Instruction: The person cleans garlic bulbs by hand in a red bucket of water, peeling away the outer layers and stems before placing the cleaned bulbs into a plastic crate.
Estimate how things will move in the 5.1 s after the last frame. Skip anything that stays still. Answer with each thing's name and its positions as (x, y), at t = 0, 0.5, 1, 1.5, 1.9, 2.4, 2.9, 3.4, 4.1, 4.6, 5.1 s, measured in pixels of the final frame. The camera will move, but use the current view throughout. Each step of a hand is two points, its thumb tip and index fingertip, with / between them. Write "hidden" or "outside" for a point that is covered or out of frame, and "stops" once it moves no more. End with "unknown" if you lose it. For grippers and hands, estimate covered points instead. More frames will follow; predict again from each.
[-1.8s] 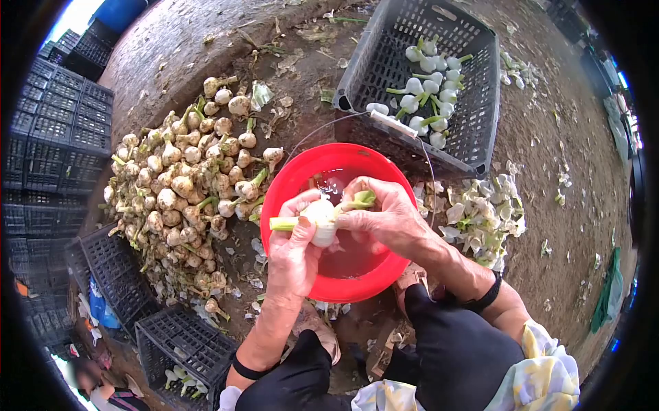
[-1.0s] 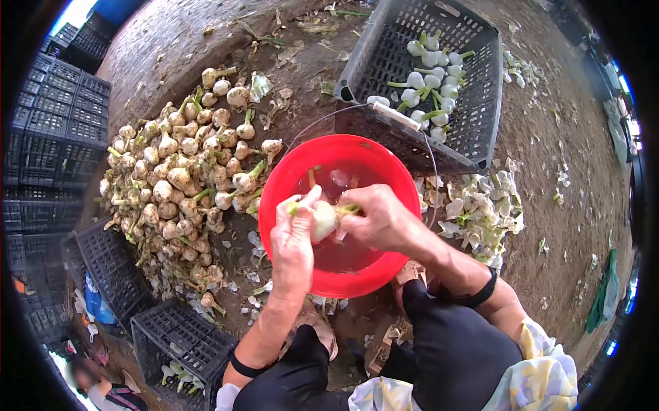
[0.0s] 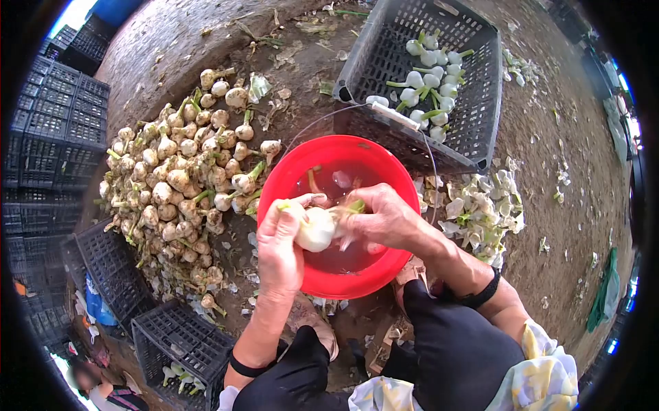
garlic bulb with green stem: (315, 229) (321, 215) (308, 233) (287, 234) (294, 233) (323, 228) (397, 98) stops
garlic bulb with green stem: hidden hidden hidden hidden hidden hidden hidden hidden hidden (292, 221) (307, 229)
garlic peel: (351, 212) (343, 220) (336, 238) (343, 237) (371, 274) hidden hidden hidden hidden hidden hidden
left hand: (300, 209)/(312, 200) (322, 218)/(325, 216) (243, 208)/(284, 228) (236, 195)/(274, 221) (252, 188)/(288, 213) (299, 171)/(317, 204) (340, 208)/(349, 197) (326, 254)/(336, 242) (290, 229)/(294, 219) (300, 232)/(296, 204) (319, 243)/(302, 211)
right hand: (343, 224)/(348, 221) (334, 222)/(340, 212) (324, 244)/(323, 235) (329, 242)/(335, 251) (345, 252)/(340, 261) (369, 295)/(364, 284) (497, 210)/(496, 197) (357, 234)/(355, 231) (360, 261)/(360, 258) (314, 205)/(307, 204) (323, 215)/(317, 217)

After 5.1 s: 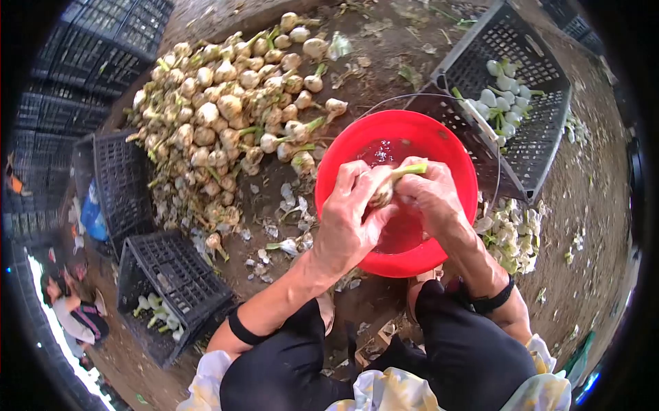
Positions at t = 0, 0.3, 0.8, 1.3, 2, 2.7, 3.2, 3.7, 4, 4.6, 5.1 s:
garlic bulb with green stem: (381, 191) (408, 175) (419, 152) (370, 172) (365, 188) (357, 190) (363, 194) (354, 197) (348, 187) (352, 196) (346, 188)
garlic peel: hidden hidden hidden hidden hidden (413, 174) (410, 176) (403, 187) (411, 186) (395, 190) (414, 198)
left hand: (388, 209)/(387, 170) (365, 179)/(371, 172) (373, 182)/(362, 157) (375, 168)/(380, 158) (383, 167)/(386, 164) (373, 167)/(368, 165) (372, 165)/(370, 164) (406, 190)/(393, 192) (360, 161)/(360, 162) (387, 185)/(377, 187) (344, 160)/(359, 160)
right hand: (400, 183)/(392, 183) (403, 182)/(399, 174) (414, 178)/(404, 168) (396, 184)/(387, 178) (393, 196)/(399, 184) (409, 189)/(411, 186) (405, 192)/(398, 191) (401, 199)/(398, 199) (409, 203)/(404, 205) (384, 205)/(389, 204) (409, 215)/(404, 197)

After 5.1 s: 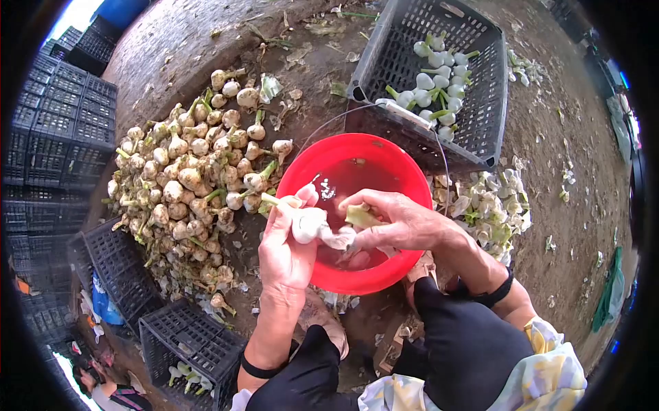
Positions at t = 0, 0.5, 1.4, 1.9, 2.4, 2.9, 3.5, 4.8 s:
garlic bulb with green stem: (307, 224) (311, 223) (408, 81) stops
garlic bulb with green stem: hidden hidden hidden (348, 217) (347, 214) (338, 224) (328, 222) (328, 193)
left hand: (281, 209)/(296, 203) (273, 197)/(295, 212) (314, 217)/(311, 211) (330, 220)/(336, 196) (366, 222)/(347, 197) (357, 238)/(340, 208) (297, 211)/(320, 200) (311, 202)/(325, 188)
right hand: (353, 238)/(349, 220) (358, 229)/(346, 222) (354, 225)/(340, 215) (357, 199)/(355, 199) (372, 201)/(362, 204) (358, 211)/(350, 211) (355, 218)/(355, 207) (339, 230)/(346, 227)

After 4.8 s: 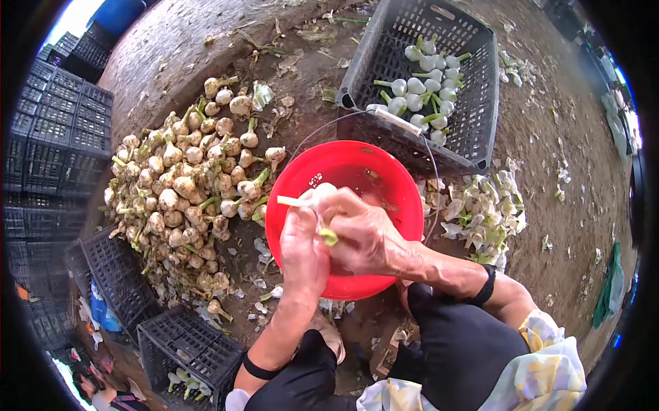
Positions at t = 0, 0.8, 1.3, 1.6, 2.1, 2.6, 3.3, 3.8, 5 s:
garlic bulb with green stem: (319, 200) (313, 228) (317, 224) (307, 229) (300, 228) (355, 80) (375, 91) stops
garlic bulb with green stem: hidden hidden hidden hidden hidden hidden hidden (319, 223) (303, 223)
garlic peel: (328, 236) (340, 218) (347, 220) (362, 225) (355, 225) (478, 185) hidden hidden hidden
left hand: (301, 209)/(315, 195) (325, 218)/(318, 217) (290, 212)/(307, 204) (278, 210)/(298, 219) (272, 201)/(289, 217) (271, 85)/(316, 90) (304, 222)/(306, 215) (314, 221)/(314, 195) (306, 229)/(295, 198)
right hand: (329, 237)/(336, 234) (334, 230)/(345, 226) (338, 240)/(340, 227) (350, 227)/(347, 232) (352, 228)/(348, 231) (474, 183)/(469, 190) (367, 223)/(361, 220) (342, 214)/(335, 215) (323, 229)/(316, 224)

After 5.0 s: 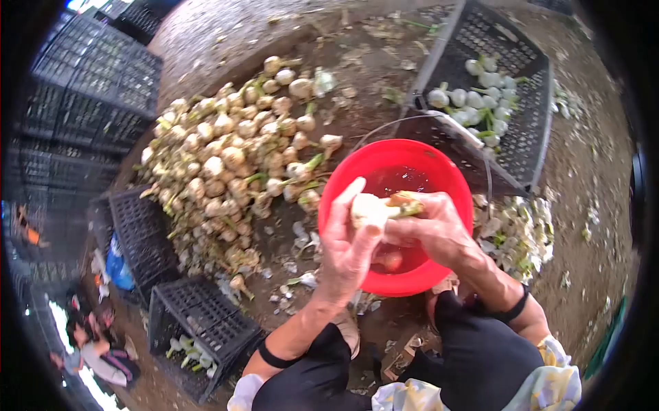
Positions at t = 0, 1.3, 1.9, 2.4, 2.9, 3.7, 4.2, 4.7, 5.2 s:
garlic bulb with green stem: (371, 212) (369, 223) (368, 221) (351, 227) (403, 113) hidden hidden (475, 87) (475, 87)
garlic bulb with green stem: hidden hidden hidden hidden hidden hidden hidden (359, 264) (378, 214)
garlic peel: hidden (411, 213) (415, 213) (397, 233) (543, 225) hidden hidden hidden hidden
left hand: (376, 218)/(365, 186) (368, 203)/(376, 201) (363, 204)/(373, 198) (333, 189)/(354, 197) (361, 92)/(404, 110) (314, 383)/(316, 386) (290, 365)/(293, 368) (336, 264)/(357, 232) (384, 232)/(378, 203)
right hand: (389, 220)/(381, 215) (393, 233)/(395, 220) (390, 228)/(389, 236) (390, 239)/(383, 221) (529, 237)/(525, 226) (381, 263)/(389, 261) (387, 260)/(393, 257) (399, 217)/(387, 225) (395, 209)/(393, 213)

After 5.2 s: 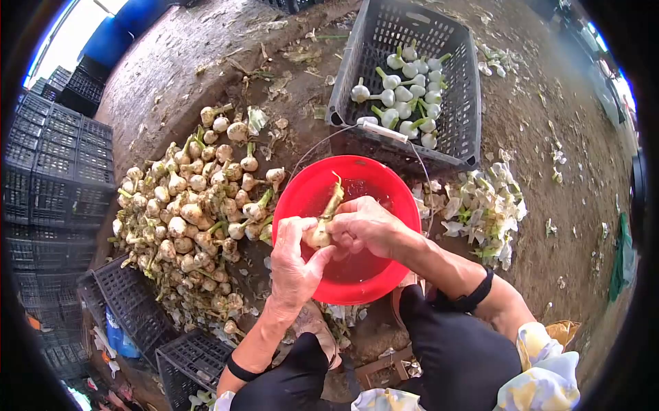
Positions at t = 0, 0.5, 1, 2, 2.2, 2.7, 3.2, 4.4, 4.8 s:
garlic bulb with green stem: (319, 234) (319, 237) (309, 234) (312, 237) (315, 233) (317, 234) (306, 237) (305, 240) (310, 245)
garlic peel: hidden hidden hidden hidden hidden (347, 215) (344, 224) (342, 227) (336, 225)
left hand: (331, 249)/(315, 225) (322, 249)/(318, 229) (303, 237)/(299, 220) (293, 233)/(312, 219) (309, 231)/(316, 215) (302, 224)/(318, 216) (297, 227)/(301, 226) (285, 230)/(301, 226) (302, 232)/(303, 229)
right hand: (334, 225)/(335, 229) (333, 231)/(333, 237) (333, 229)/(325, 226) (336, 231)/(325, 223) (328, 234)/(324, 233) (329, 224)/(330, 234) (333, 239)/(329, 241) (336, 231)/(345, 235) (325, 244)/(331, 245)

